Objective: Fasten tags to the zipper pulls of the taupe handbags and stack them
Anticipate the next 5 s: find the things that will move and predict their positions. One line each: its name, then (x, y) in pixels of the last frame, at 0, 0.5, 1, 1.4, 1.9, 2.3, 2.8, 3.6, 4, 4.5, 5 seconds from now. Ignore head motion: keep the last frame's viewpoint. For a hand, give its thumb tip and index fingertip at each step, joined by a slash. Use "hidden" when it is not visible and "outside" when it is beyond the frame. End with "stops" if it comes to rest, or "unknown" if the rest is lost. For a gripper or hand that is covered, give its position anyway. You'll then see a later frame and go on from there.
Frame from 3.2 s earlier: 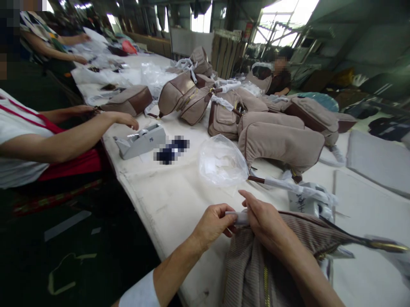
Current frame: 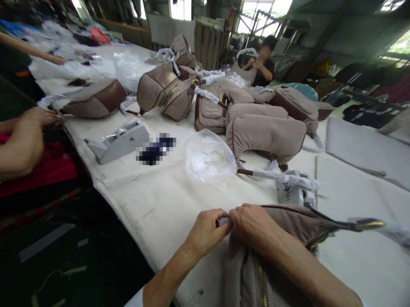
taupe corduroy handbag with gold zippers: (272, 252) (265, 254) (278, 259) (276, 258) (273, 256) (278, 260) (290, 258) (288, 264) (285, 268) (291, 270) (293, 274)
small white zipper-pull sleeve: (225, 222) (223, 224) (233, 224) (232, 223) (231, 224) (232, 225) (237, 234) (241, 231) (241, 232) (248, 230) (256, 231)
left hand: (232, 223)/(233, 224) (230, 224)/(227, 232) (241, 225)/(237, 233) (239, 225)/(237, 234) (239, 226)/(237, 233) (240, 227)/(242, 230) (248, 234)/(249, 235) (247, 233)/(251, 231) (245, 233)/(251, 234) (253, 232)/(254, 235) (258, 231)/(258, 241)
right hand: (239, 221)/(235, 224) (340, 261)/(331, 257) unknown

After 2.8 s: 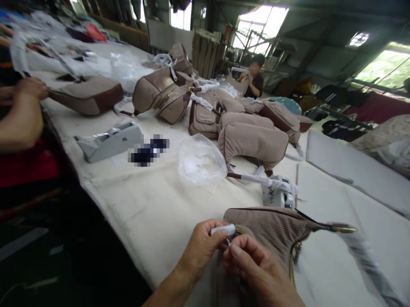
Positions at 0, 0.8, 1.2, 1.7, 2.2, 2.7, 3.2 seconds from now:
taupe corduroy handbag with gold zippers: (266, 247) (269, 257) (268, 260) (270, 263) (270, 265) (266, 259) (261, 255)
small white zipper-pull sleeve: (223, 230) (227, 228) (227, 229) (233, 228) (241, 228) (236, 228) (232, 225)
left hand: (233, 229)/(234, 231) (232, 230)/(236, 229) (231, 230)/(235, 231) (238, 229)/(239, 232) (242, 227)/(241, 236) (230, 233)/(233, 234) (225, 229)/(230, 233)
right hand: (235, 246)/(232, 257) (230, 230)/(235, 245) (231, 230)/(236, 244) (238, 230)/(240, 241) (243, 233)/(240, 238) (245, 234)/(239, 243) (236, 217)/(230, 219)

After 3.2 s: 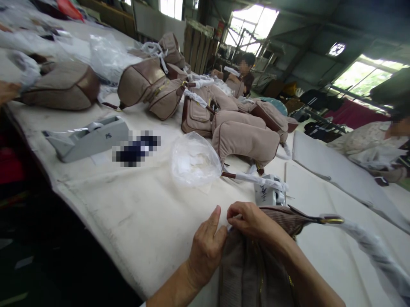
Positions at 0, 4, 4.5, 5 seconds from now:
taupe corduroy handbag with gold zippers: (256, 254) (181, 68) stops
taupe corduroy handbag with gold zippers: (247, 142) (248, 141) (269, 226) (212, 216)
left hand: (222, 232)/(227, 235) (254, 116)/(256, 113) (259, 139)/(249, 141) (209, 227)/(212, 200)
right hand: (234, 220)/(227, 221) (289, 124)/(300, 105) unknown

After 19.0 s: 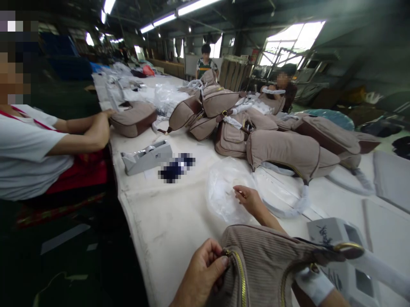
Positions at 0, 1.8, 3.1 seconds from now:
taupe corduroy handbag with gold zippers: (266, 269) outside outside
small white zipper-pull sleeve: hidden outside (202, 268)
left hand: (229, 255)/(220, 261) (221, 284)/(227, 270) (205, 265)/(208, 267)
right hand: (233, 193)/(233, 191) outside/(333, 290) (234, 259)/(230, 266)

